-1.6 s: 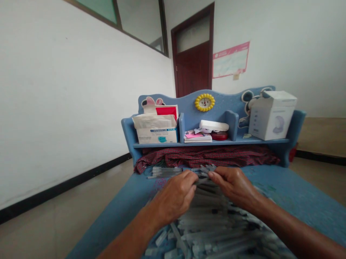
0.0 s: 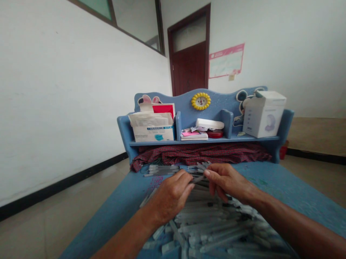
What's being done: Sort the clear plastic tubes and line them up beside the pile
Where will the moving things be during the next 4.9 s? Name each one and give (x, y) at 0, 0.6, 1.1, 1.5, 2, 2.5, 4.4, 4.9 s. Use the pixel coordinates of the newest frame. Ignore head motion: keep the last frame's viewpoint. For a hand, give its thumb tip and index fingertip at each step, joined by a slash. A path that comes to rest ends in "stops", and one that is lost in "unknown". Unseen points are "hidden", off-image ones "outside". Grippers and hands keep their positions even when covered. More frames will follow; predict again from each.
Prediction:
clear plastic pen tube: (195, 181) (196, 181) (197, 182) (177, 179) (175, 175) (178, 185) (162, 200) hidden
left hand: (192, 186)/(194, 188) (193, 187)/(195, 189) (194, 185)/(195, 190) (182, 179)/(183, 183) (179, 173)/(178, 178) (187, 172)/(186, 177) (163, 204)/(162, 211) (160, 187)/(156, 194)
right hand: (203, 177)/(205, 176) (204, 174)/(210, 183) (207, 175)/(210, 171) (217, 165)/(218, 160) (218, 165)/(217, 166) (213, 167)/(213, 171) (228, 187)/(236, 192) (212, 177)/(218, 177)

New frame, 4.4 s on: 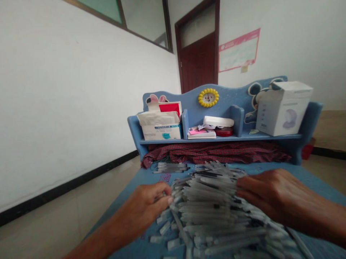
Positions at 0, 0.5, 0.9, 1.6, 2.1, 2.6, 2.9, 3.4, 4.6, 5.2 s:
clear plastic pen tube: hidden hidden hidden (187, 166) (206, 187) (206, 183) (205, 182) (204, 183) (184, 177) (176, 174)
left hand: (167, 201)/(166, 207) (166, 183)/(163, 190) (176, 174)/(174, 169) (184, 172)/(185, 171) (200, 192)/(205, 195) (199, 191)/(205, 191) (199, 190)/(205, 191) (199, 190)/(205, 190) (188, 180)/(192, 182) (182, 167)/(182, 165)
right hand: (234, 188)/(244, 195) (218, 176)/(225, 177) (222, 173)/(232, 174) (217, 171)/(222, 178) (219, 182)/(226, 193) (217, 180)/(218, 182) (216, 177)/(220, 183) (214, 180)/(216, 178) (226, 160)/(230, 166) (225, 166)/(225, 173)

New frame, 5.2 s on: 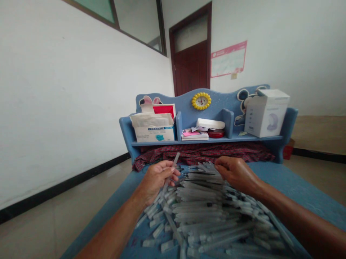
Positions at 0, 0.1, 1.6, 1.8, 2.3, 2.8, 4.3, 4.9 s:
clear plastic pen tube: (170, 176) (170, 176) (186, 172) (184, 163) (136, 146) hidden hidden hidden
left hand: (176, 169)/(176, 167) (177, 170)/(177, 168) (188, 169)/(187, 165) (185, 160)/(185, 157) (146, 132)/(145, 134) (175, 174)/(173, 175) (195, 186)/(199, 187) (198, 192)/(201, 194)
right hand: (217, 166)/(217, 173) (217, 166)/(217, 171) (195, 199)/(202, 203) (191, 188)/(195, 197) (160, 206)/(170, 215) (224, 167)/(229, 173) (209, 175)/(220, 188) (210, 186)/(214, 190)

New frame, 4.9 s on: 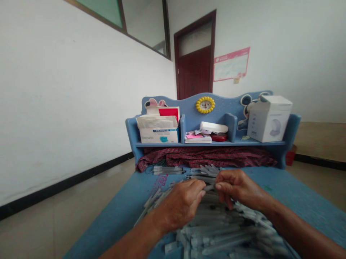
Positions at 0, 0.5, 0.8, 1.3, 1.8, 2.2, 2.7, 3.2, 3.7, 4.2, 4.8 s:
clear plastic pen tube: (207, 189) (206, 190) (205, 190) (205, 188) (204, 188) (203, 190) (197, 186) (197, 188) (200, 189) (182, 181) (183, 176)
left hand: (202, 194)/(206, 196) (203, 194)/(203, 203) (202, 193)/(204, 201) (201, 192)/(203, 201) (202, 192)/(202, 202) (202, 192)/(202, 202) (199, 187)/(199, 197) (199, 189)/(200, 197) (201, 191)/(202, 199) (188, 182)/(188, 182) (189, 165)/(188, 162)
right hand: (214, 188)/(219, 192) (215, 182)/(223, 195) (214, 185)/(216, 188) (212, 182)/(217, 191) (212, 187)/(213, 184) (215, 186)/(217, 186) (224, 172)/(225, 177) (231, 173)/(236, 182) (216, 180)/(219, 187) (225, 166)/(230, 174) (220, 172)/(221, 179)

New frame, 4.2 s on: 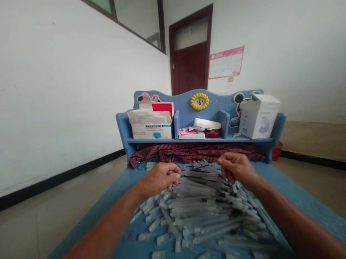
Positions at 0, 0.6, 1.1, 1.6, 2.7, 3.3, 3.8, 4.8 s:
clear plastic pen tube: (174, 176) (176, 172) (177, 159) (139, 141) hidden hidden hidden hidden
clear plastic pen tube: hidden hidden hidden hidden hidden hidden (183, 163) (183, 170)
left hand: (180, 177)/(181, 178) (181, 161)/(181, 158) (178, 145)/(179, 147) (150, 121)/(151, 123) (164, 171)/(163, 166) (167, 172)/(166, 167) (177, 166)/(178, 169) (182, 175)/(181, 178)
right hand: (217, 161)/(221, 169) (211, 168)/(213, 174) (176, 181)/(178, 192) unknown

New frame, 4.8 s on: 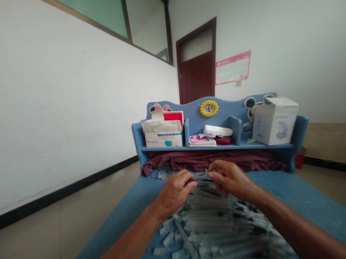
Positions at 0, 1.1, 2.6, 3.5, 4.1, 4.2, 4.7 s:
clear plastic pen tube: (197, 178) (198, 179) (193, 185) (190, 175) (187, 169) (176, 158) (171, 179)
left hand: (196, 183)/(195, 187) (197, 184)/(196, 189) (196, 186)/(195, 194) (190, 169)/(190, 169) (183, 149)/(184, 154) (171, 142)/(172, 148) (178, 178)/(176, 177)
right hand: (208, 174)/(210, 178) (207, 173)/(210, 179) (218, 175)/(217, 179) (205, 183)/(210, 189) (186, 192)/(197, 210) (181, 212)/(195, 230) (190, 198)/(194, 199)

